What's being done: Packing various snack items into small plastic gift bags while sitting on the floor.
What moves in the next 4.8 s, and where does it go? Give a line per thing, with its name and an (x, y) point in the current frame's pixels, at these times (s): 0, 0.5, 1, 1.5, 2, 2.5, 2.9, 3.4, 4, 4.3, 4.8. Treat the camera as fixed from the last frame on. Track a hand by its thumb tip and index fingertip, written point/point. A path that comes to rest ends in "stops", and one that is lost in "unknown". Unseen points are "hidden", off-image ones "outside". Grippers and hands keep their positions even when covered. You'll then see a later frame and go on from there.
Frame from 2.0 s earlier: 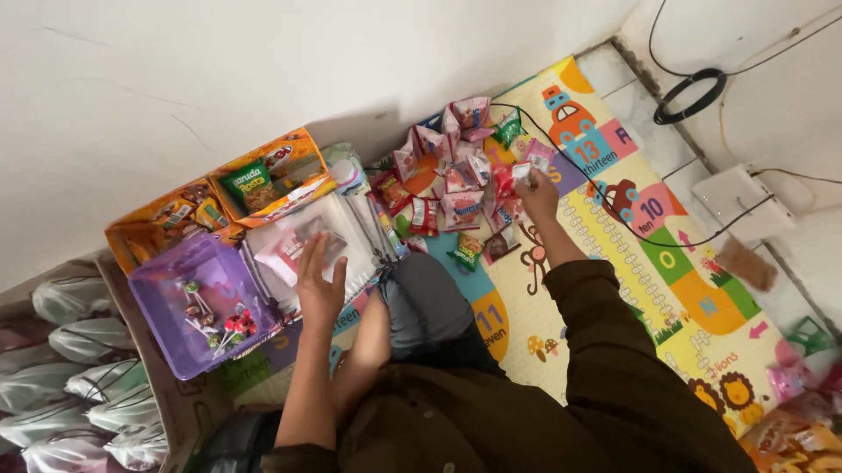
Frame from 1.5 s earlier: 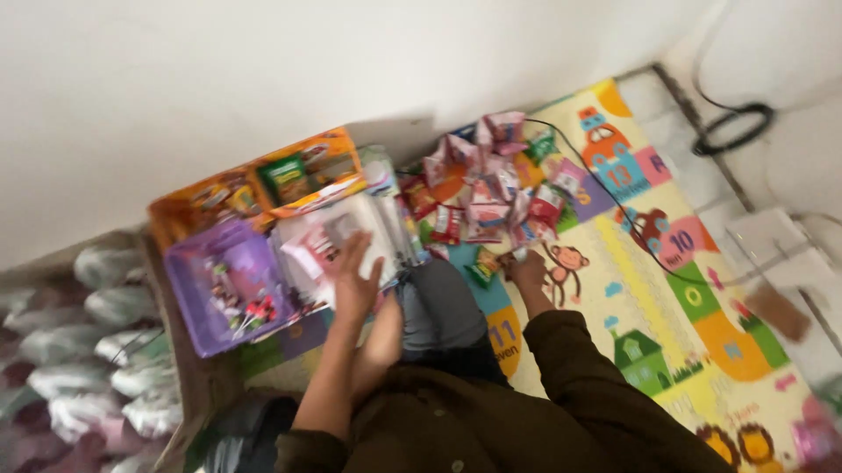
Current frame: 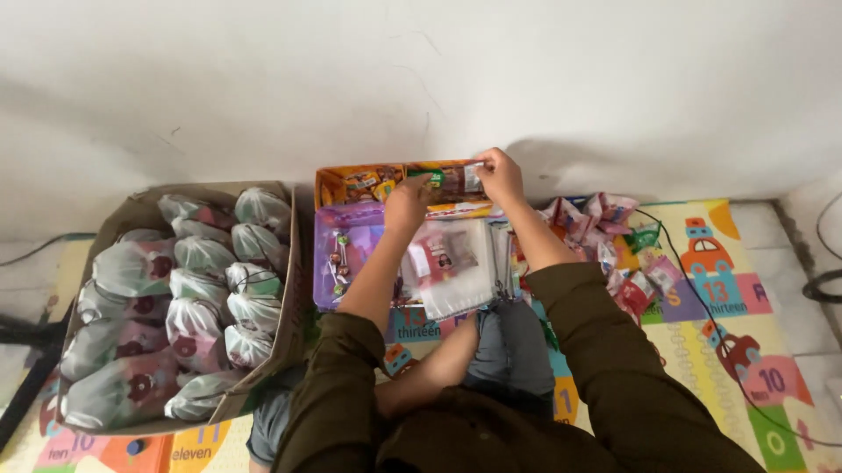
small yellow snack packet: hidden (385, 195) (368, 180) (363, 178) (420, 209) (449, 243) (455, 255) (492, 250) (502, 271) (500, 277) (471, 279)
left hand: (426, 190)/(431, 178) (358, 193)/(360, 184) (361, 191)/(364, 179) (363, 198)/(365, 188) (397, 215)/(400, 208) (430, 241)/(429, 232) (437, 252)/(423, 229) (445, 274)/(446, 264) (448, 306)/(451, 289) (447, 290)/(449, 284) (456, 282)/(458, 276)
right hand: (474, 171)/(476, 160) (423, 165)/(419, 163) (381, 191)/(384, 191) (388, 178)/(385, 176) (428, 226)/(428, 204) (467, 245)/(467, 236) (475, 265)/(477, 257) (503, 261)/(511, 255) (515, 279)/(522, 273) (513, 287)/(518, 281) (478, 289)/(482, 286)

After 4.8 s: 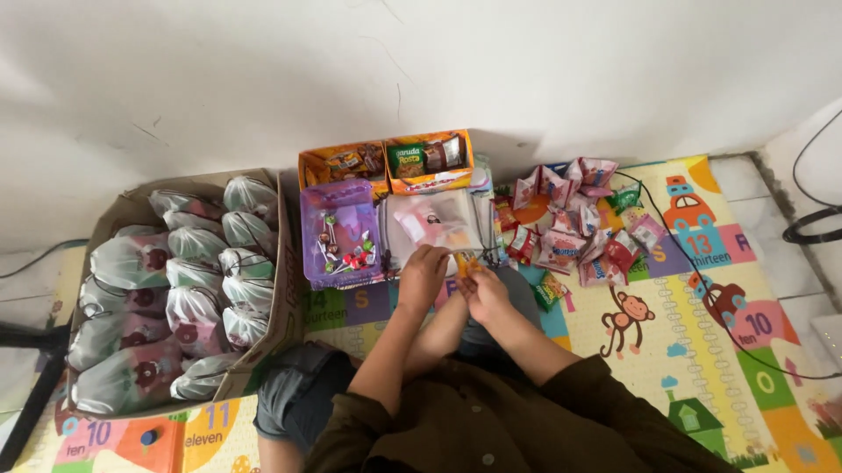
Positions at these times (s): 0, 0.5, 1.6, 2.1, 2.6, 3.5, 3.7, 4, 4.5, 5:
small yellow snack packet: (462, 256) (449, 237) hidden hidden hidden hidden hidden hidden hidden hidden
green lollipop: hidden hidden hidden hidden (327, 226) (333, 208) (353, 223) (377, 234) (408, 248) (432, 258)
left hand: (446, 259)/(448, 253) (455, 263)/(455, 259) (450, 258)/(452, 255) (427, 250)/(427, 242) (328, 243)/(325, 226) (335, 233)/(327, 216) (358, 230)/(351, 223) (368, 235)/(371, 232) (397, 237)/(398, 241) (420, 246)/(418, 247)
right hand: (470, 265)/(474, 263) (457, 253)/(461, 248) (448, 260)/(458, 268) (447, 276)/(446, 272) (362, 222)/(361, 220) (342, 217)/(329, 186) (360, 229)/(339, 189) (385, 247)/(377, 223) (423, 258)/(418, 262) (452, 273)/(450, 277)

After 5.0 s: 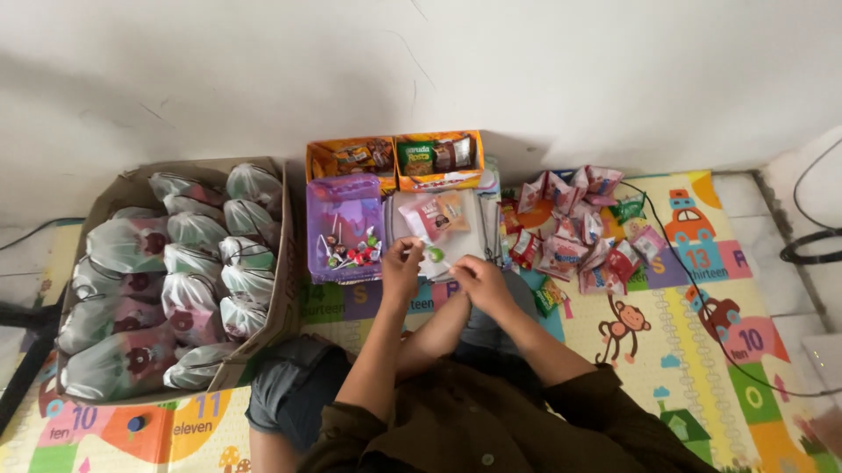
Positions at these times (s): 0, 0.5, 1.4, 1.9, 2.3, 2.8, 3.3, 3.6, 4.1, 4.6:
green lollipop: (435, 255) (468, 288) (454, 245) (447, 222) hidden hidden hidden hidden hidden hidden
translucent drawstring gift bag with bear print: (438, 221) (437, 221) (437, 224) (439, 219) (438, 215) (444, 221) (449, 232) (464, 246) (461, 262) (458, 248)
left hand: (424, 243)/(421, 244) (445, 278)/(449, 234) (457, 263)/(468, 239) (461, 261)/(473, 239) (463, 260)/(474, 234) (423, 247)/(440, 214) (437, 241)/(432, 217) (447, 282)/(441, 237) (450, 284)/(441, 251) (460, 275)/(435, 245)
right hand: (455, 272)/(453, 276) (478, 301)/(474, 301) (460, 259)/(454, 263) (450, 251)/(452, 259) (448, 233)/(447, 250) (450, 231)/(445, 243) (476, 244)/(496, 206) (459, 267)/(466, 227) (458, 289)/(448, 242) (492, 241)/(482, 245)

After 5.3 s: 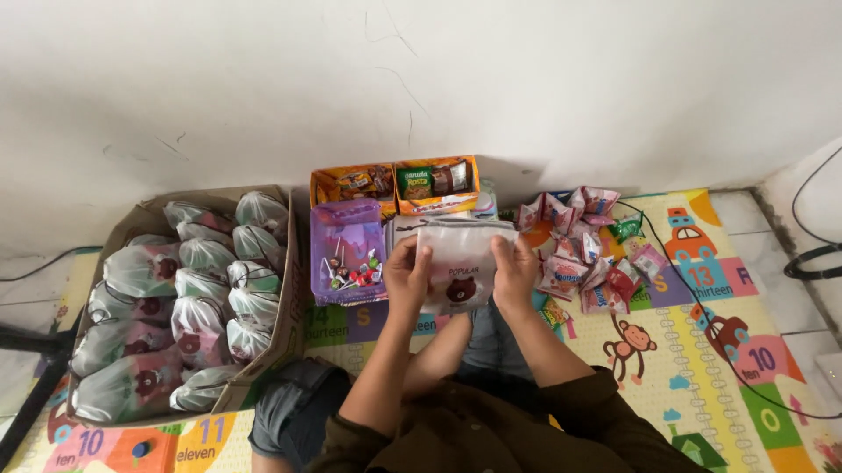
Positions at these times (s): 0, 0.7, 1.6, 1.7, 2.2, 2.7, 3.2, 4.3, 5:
translucent drawstring gift bag with bear print: (460, 265) (439, 252) (435, 260) (432, 258) (442, 258) (442, 259) (441, 235) (339, 200) (222, 190)
left hand: (429, 247)/(428, 245) (409, 237)/(406, 228) (363, 241)/(368, 246) (353, 239)/(359, 244) (444, 252)/(437, 226) (451, 242)/(450, 231) (437, 274)/(417, 201) (343, 234)/(318, 193) (234, 210)/(201, 188)
right hand: (494, 241)/(495, 243) (476, 231)/(473, 228) (515, 226)/(510, 228) (521, 225)/(516, 227) (519, 224)/(513, 224) (448, 282)/(460, 241) (447, 270)/(455, 246) (380, 235)/(385, 216) (254, 267)/(255, 231)

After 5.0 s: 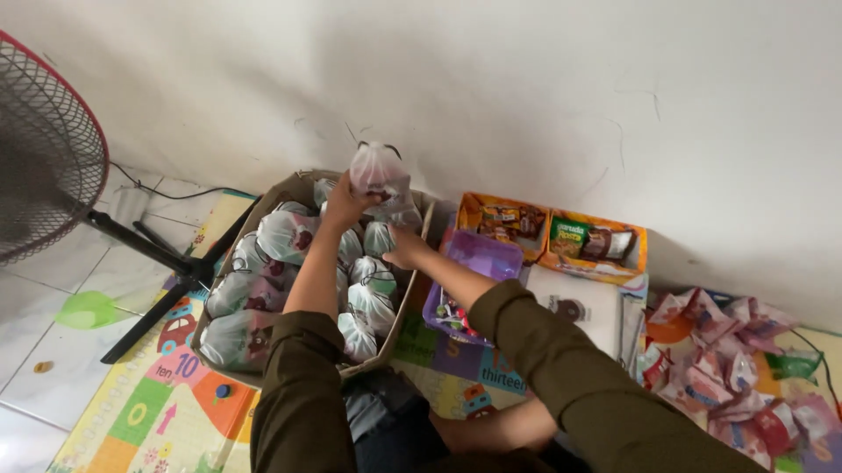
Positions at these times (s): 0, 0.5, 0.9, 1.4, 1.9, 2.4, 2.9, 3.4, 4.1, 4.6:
translucent drawstring gift bag with bear print: (380, 179) (389, 204) (388, 211) (400, 208) stops
translucent drawstring gift bag with bear print: (574, 310) (574, 310) (574, 310) (574, 310) (563, 302) (567, 305) (567, 298) (566, 305) (551, 294) (558, 303)
left hand: (385, 201)/(363, 172) (388, 218)/(375, 192) (381, 229)/(356, 189) (444, 214)/(410, 169) (529, 287)/(529, 293) (549, 299)/(548, 296) (575, 334)/(579, 331) (568, 330)/(586, 316) (591, 345)/(606, 327) (583, 340)/(587, 321)
right hand: (379, 256)/(389, 222) (378, 278)/(374, 247) (423, 287)/(417, 261) (607, 319)/(609, 300) (573, 342)/(574, 317) (604, 331)/(614, 311) (617, 339)/(622, 327) (566, 356)/(564, 337) (551, 344)/(555, 341) (662, 386)/(660, 374)

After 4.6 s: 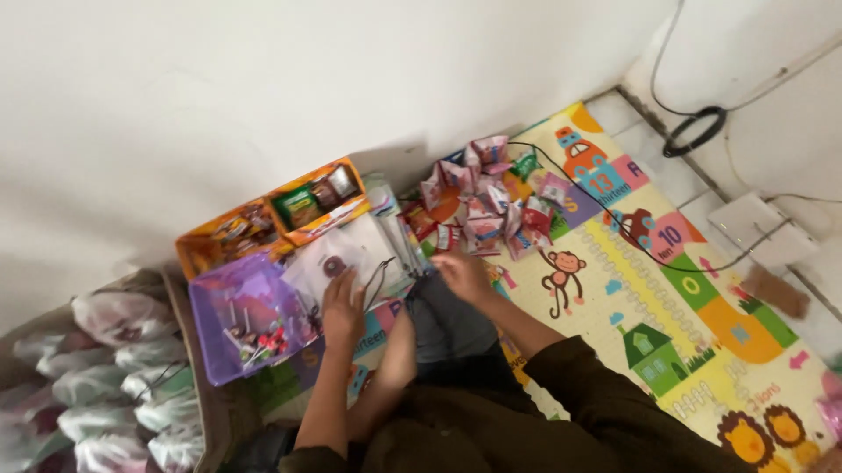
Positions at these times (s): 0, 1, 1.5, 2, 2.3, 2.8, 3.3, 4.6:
red and orange snack packet: (420, 219) (420, 219) (438, 216) (467, 202) (409, 252) (345, 294) (345, 294) (387, 296)
left hand: (363, 286)/(355, 269) (391, 233)/(371, 206) (402, 239)/(382, 210) (405, 253)/(403, 238) (387, 259)/(387, 249) (311, 299)/(314, 295) (303, 296)/(306, 292) (346, 308)/(347, 298)
right hand: (439, 265)/(432, 258) (441, 209)/(434, 207) (440, 238)/(435, 220) (463, 224)/(457, 201) (425, 272)/(406, 261) (360, 297)/(372, 254) (368, 279)/(374, 274) (406, 288)/(413, 288)

